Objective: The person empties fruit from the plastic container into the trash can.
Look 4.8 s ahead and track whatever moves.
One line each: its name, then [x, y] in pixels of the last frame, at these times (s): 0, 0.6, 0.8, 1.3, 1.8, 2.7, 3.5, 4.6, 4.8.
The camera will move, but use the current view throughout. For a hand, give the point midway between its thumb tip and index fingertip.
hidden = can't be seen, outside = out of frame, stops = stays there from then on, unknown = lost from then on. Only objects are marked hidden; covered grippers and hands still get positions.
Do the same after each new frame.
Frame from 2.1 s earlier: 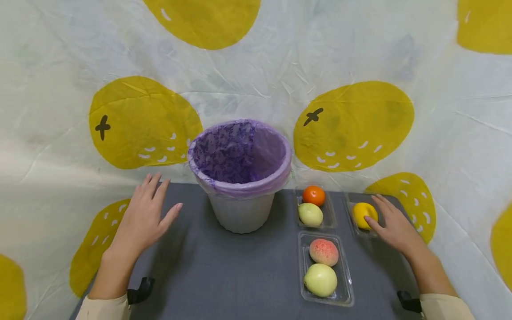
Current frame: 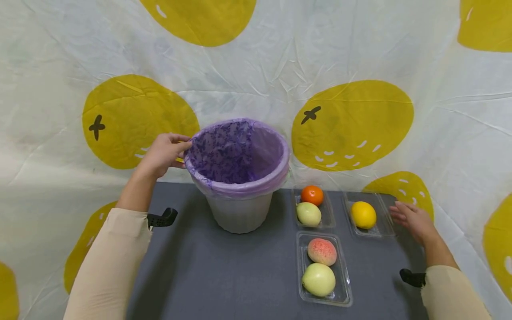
clear plastic container: [369, 214] [369, 213] [369, 212] [368, 213] [368, 213] [366, 211] [362, 199] [344, 170] [340, 160]
round yellow citrus fruit: [363, 215] [364, 213] [364, 213] [364, 214] [362, 214] [360, 211] [354, 199] [338, 178] [335, 170]
right hand: [402, 203] [392, 209] [391, 210] [390, 213] [389, 216] [388, 214] [384, 197] [368, 168] [365, 159]

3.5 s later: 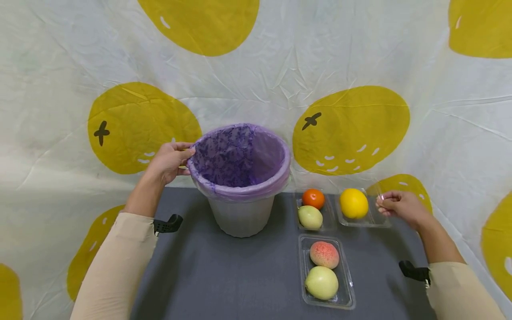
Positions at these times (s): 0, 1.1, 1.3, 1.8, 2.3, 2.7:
clear plastic container: [362, 204] [344, 175] [339, 165] [330, 145] [315, 133] [300, 127]
round yellow citrus fruit: [354, 204] [337, 183] [334, 175] [325, 155] [310, 143] [294, 135]
right hand: [383, 201] [367, 173] [365, 164] [356, 143] [341, 131] [326, 124]

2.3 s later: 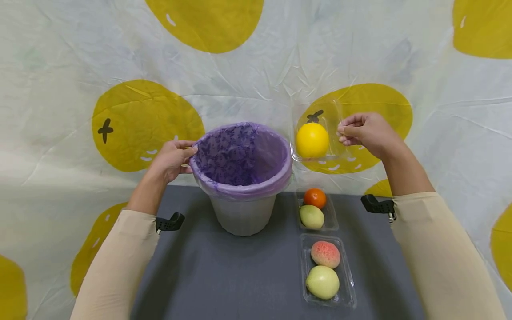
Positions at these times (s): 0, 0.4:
clear plastic container: [318, 132] [303, 126]
round yellow citrus fruit: [312, 141] [296, 134]
right hand: [344, 129] [329, 122]

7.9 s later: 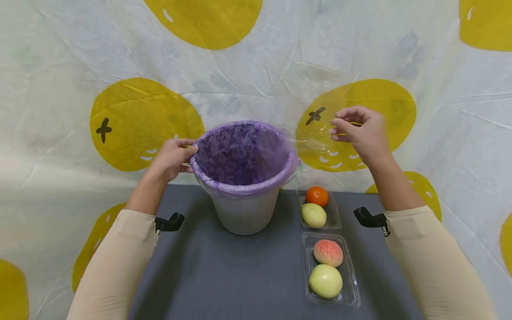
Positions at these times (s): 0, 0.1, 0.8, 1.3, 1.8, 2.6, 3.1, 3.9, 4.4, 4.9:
clear plastic container: [311, 124] [318, 125] [360, 142] [372, 175] [381, 196] [382, 213] [383, 214] [384, 217] stops
right hand: [338, 120] [345, 123] [383, 153] [394, 180] [403, 196] [403, 211] unknown

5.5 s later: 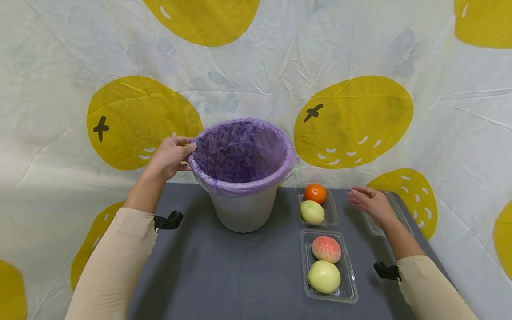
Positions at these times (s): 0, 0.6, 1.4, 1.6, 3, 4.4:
clear plastic container: [317, 206] [317, 206] [318, 206] [317, 206] [326, 192] [331, 144]
red-orange tangerine: [315, 194] [315, 194] [315, 194] [315, 193] [324, 179] [330, 130]
pale yellow-green pear: [312, 212] [312, 212] [312, 213] [313, 212] [321, 200] [328, 155]
right hand: [358, 191] [341, 197] [334, 203] [334, 203] [344, 189] [352, 141]

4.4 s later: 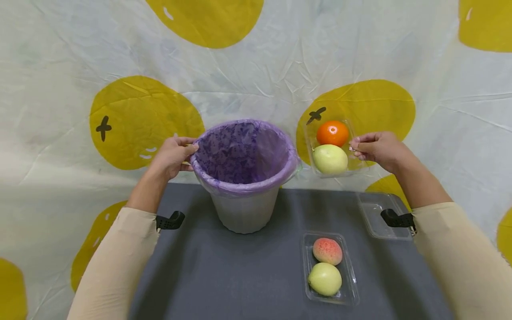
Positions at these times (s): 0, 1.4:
clear plastic container: [333, 148] [284, 124]
red-orange tangerine: [333, 134] [282, 108]
pale yellow-green pear: [330, 159] [281, 134]
right hand: [354, 146] [306, 119]

